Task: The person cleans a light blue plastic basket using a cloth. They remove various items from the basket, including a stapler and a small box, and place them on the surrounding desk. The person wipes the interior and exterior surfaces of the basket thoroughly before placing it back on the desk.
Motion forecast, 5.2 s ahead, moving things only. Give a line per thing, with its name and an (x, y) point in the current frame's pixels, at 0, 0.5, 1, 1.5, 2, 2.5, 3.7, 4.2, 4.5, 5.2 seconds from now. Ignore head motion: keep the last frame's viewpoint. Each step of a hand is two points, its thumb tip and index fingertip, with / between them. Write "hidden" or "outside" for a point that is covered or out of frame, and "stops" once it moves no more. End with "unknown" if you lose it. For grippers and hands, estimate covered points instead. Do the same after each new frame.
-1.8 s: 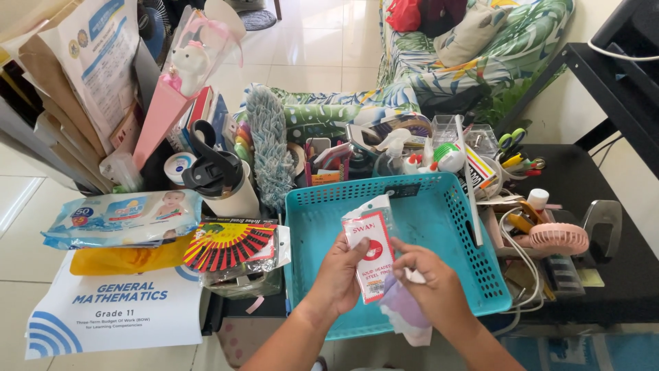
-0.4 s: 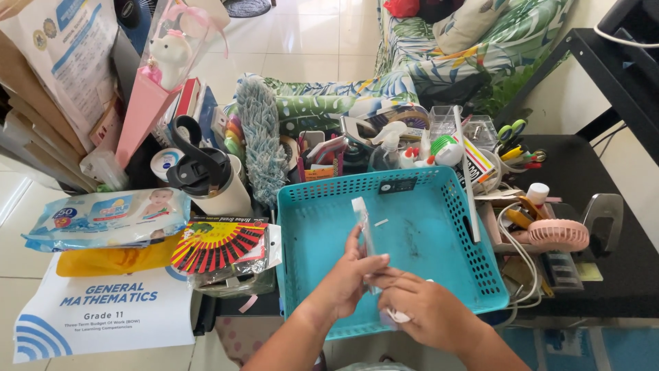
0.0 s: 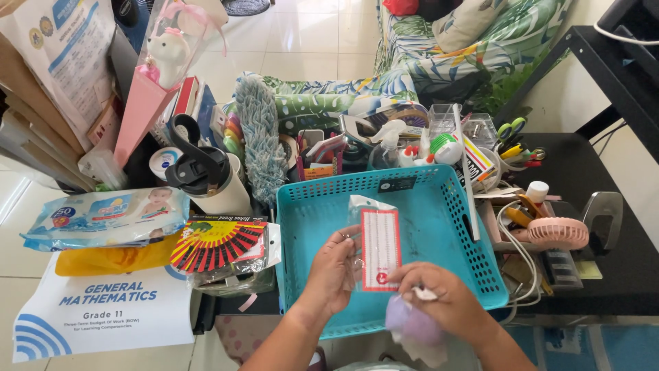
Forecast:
purple, white and pink cloth: (415, 325) (413, 324) (418, 310) (418, 309) (417, 313) (411, 335) (419, 332) (418, 327) (419, 321) (415, 326)
clear packet with red and white card: (378, 245) (374, 242) (385, 235) (388, 240) (391, 249) (386, 283) (382, 289) (390, 282) (402, 263) (399, 267)
left hand: (351, 239)/(362, 227) (348, 235)/(351, 232) (369, 267)/(363, 248) (372, 276)/(372, 267) (394, 306)/(389, 272) (370, 272)/(366, 278) (386, 280)/(394, 266) (372, 263)/(368, 267) (397, 304)/(373, 256) (379, 275)/(362, 248)
right hand: (406, 298)/(407, 294) (407, 297)/(407, 295) (415, 281)/(418, 276) (420, 276)/(420, 271) (423, 268)/(420, 266) (410, 284)/(410, 282) (406, 299)/(404, 293) (412, 283)/(411, 281) (424, 272)/(422, 267) (422, 274)/(420, 270)

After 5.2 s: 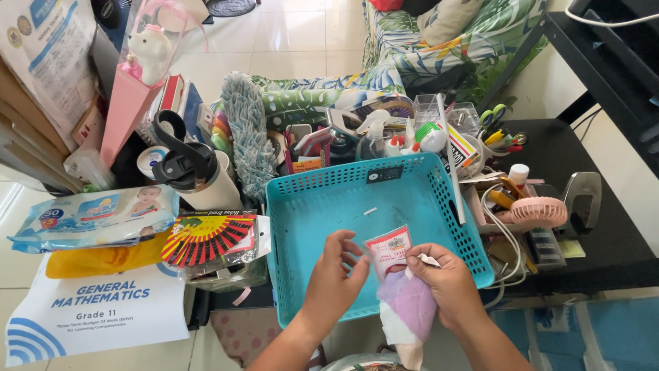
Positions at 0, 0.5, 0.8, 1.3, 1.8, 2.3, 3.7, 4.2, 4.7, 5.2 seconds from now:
purple, white and pink cloth: (407, 309) (409, 310) (410, 311) (406, 310) (392, 318) (396, 314) (403, 304) (405, 291) (395, 290) (392, 289)
clear packet with red and white card: (389, 254) (391, 255) (388, 259) (364, 254) (361, 264) (369, 270) (369, 269) (369, 262) (361, 241) (364, 260)
left hand: (369, 262)/(352, 236) (357, 254)/(358, 247) (361, 256)/(360, 258) (357, 245)/(347, 255) (368, 253)/(368, 258) (366, 256)/(358, 259) (352, 256)/(347, 249) (345, 242)/(342, 240) (354, 244)/(343, 246) (359, 248)/(351, 249)
right hand: (412, 258)/(410, 255) (414, 258)/(410, 254) (413, 257)/(408, 255) (410, 263)/(409, 261) (385, 274)/(383, 275) (381, 275)/(383, 273) (396, 261)/(397, 260) (401, 248)/(402, 245) (386, 265)/(385, 257) (378, 261)/(375, 251)

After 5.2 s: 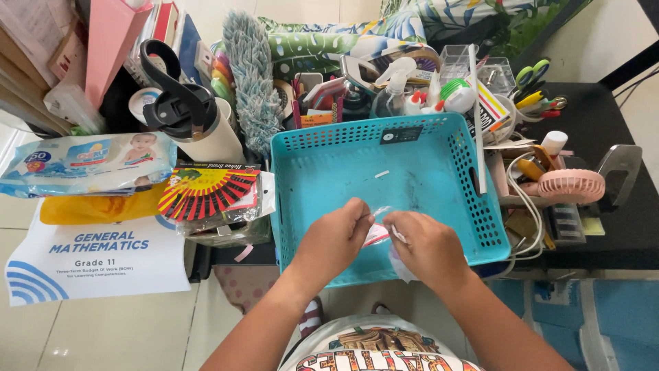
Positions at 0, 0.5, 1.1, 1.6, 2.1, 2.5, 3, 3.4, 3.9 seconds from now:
purple, white and pink cloth: (403, 263) (404, 260) (413, 269) (418, 276) (409, 277) (408, 281) (405, 287) (426, 272) (417, 291)
clear packet with red and white card: (376, 231) (373, 221) (368, 244) (354, 266) (369, 266) (354, 271) (351, 279) (317, 248) (233, 161)
left hand: (372, 218)/(363, 218) (369, 218)/(361, 218) (359, 225)/(366, 199) (345, 219)/(353, 217) (350, 226)/(354, 229) (336, 213)/(337, 234) (359, 238)/(354, 240) (317, 214)/(315, 218) (203, 156)/(201, 153)
right hand: (391, 232)/(389, 222) (395, 227)/(406, 208) (407, 220)/(395, 207) (399, 242)/(386, 231) (396, 222)/(401, 217) (387, 233)/(387, 228) (374, 244)/(376, 245) (406, 225)/(406, 227) (395, 242)/(395, 244)

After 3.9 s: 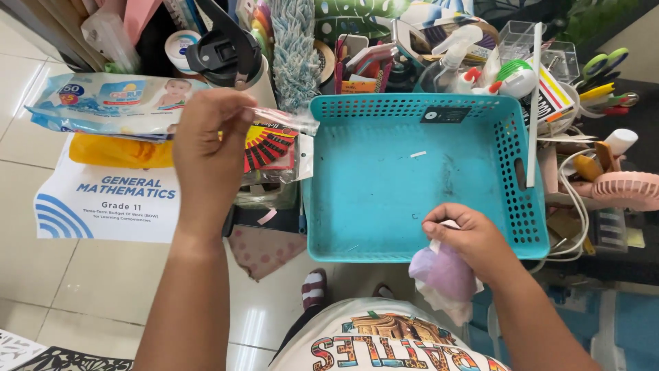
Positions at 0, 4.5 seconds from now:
purple, white and pink cloth: (444, 278) (376, 210)
left hand: (250, 110)/(248, 107) (372, 202)/(384, 181)
right hand: (428, 226)/(427, 228) outside/(583, 363)

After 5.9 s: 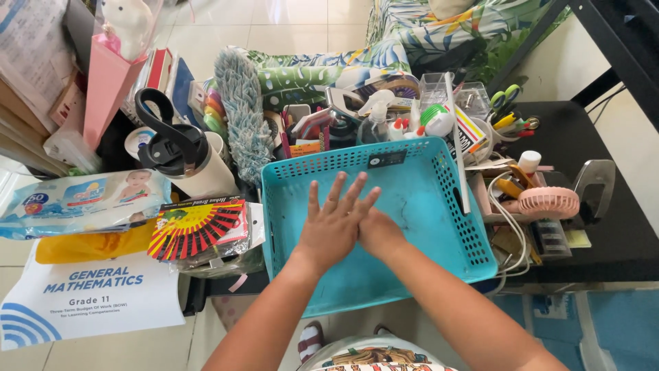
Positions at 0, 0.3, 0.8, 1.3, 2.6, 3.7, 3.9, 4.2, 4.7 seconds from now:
light blue plastic basket: (377, 225) (377, 225) (377, 225) (371, 228) (336, 253) (310, 249) (314, 257) (320, 265) (328, 300)
purple, white and pink cloth: hidden (361, 183) (391, 180) (445, 200) (453, 213) (405, 241) (473, 218) (487, 208) (419, 233)
small black card with button battery: (386, 160) (386, 160) (386, 160) (386, 160) (386, 160) (386, 160) (381, 186) (395, 184) (389, 197)
left hand: (352, 212)/(369, 183) (320, 185)/(302, 148) (309, 227)/(292, 192) (301, 277)/(265, 244) (241, 361)/(192, 279) (179, 344)/(155, 256) (181, 354)/(163, 261) outside/(160, 297) outside
right hand: (354, 224)/(353, 195) (379, 192)/(380, 184) (407, 189)/(408, 180) (452, 194)/(462, 179) (475, 207)/(467, 195) (407, 218)/(397, 184) (401, 202)/(379, 179) (413, 198)/(396, 182) (410, 205)/(404, 192)

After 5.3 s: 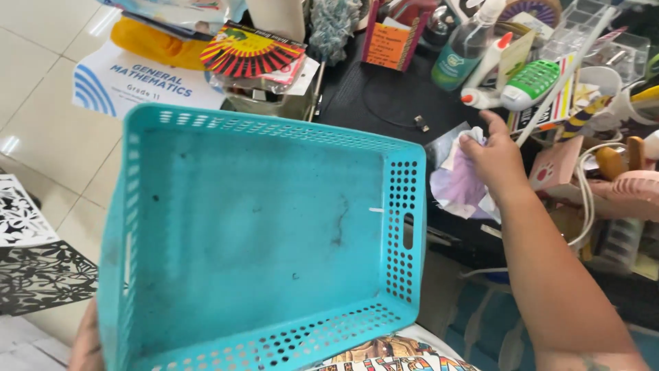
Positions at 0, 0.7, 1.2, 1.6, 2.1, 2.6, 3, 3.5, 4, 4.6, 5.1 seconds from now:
light blue plastic basket: (268, 237) (322, 169) (329, 265) (345, 288) (367, 280) (378, 300) (423, 334) (438, 306) (479, 251) (499, 288) (488, 281)
purple, white and pink cloth: (461, 180) (458, 229) (453, 276) (449, 311) (444, 351) (543, 300) (455, 242) (517, 247) (521, 196) (399, 170) (410, 158)
small black card with button battery: (445, 144) (437, 148) (432, 151) (432, 151) (432, 151) (432, 151) (432, 151) hidden hidden hidden hidden
left hand: (158, 326)/(143, 258) (187, 243)/(172, 192) (197, 240)/(194, 207) (214, 219)/(237, 208) (222, 285)/(233, 219) (262, 268)/(282, 235) (282, 296)/(310, 257) (295, 263)/(322, 229) (294, 212)/(322, 168) (310, 212)/(338, 173) (308, 215)/(339, 171)
right hand: (464, 137)/(474, 124) (473, 191)/(476, 172) (475, 265)/(480, 254) (462, 321)/(470, 317) (478, 321)/(489, 326) (460, 306)/(520, 297) (423, 225)/(498, 228) (464, 221)/(543, 234) (430, 194)/(502, 173) (369, 196)/(403, 152) (373, 189)/(410, 151)

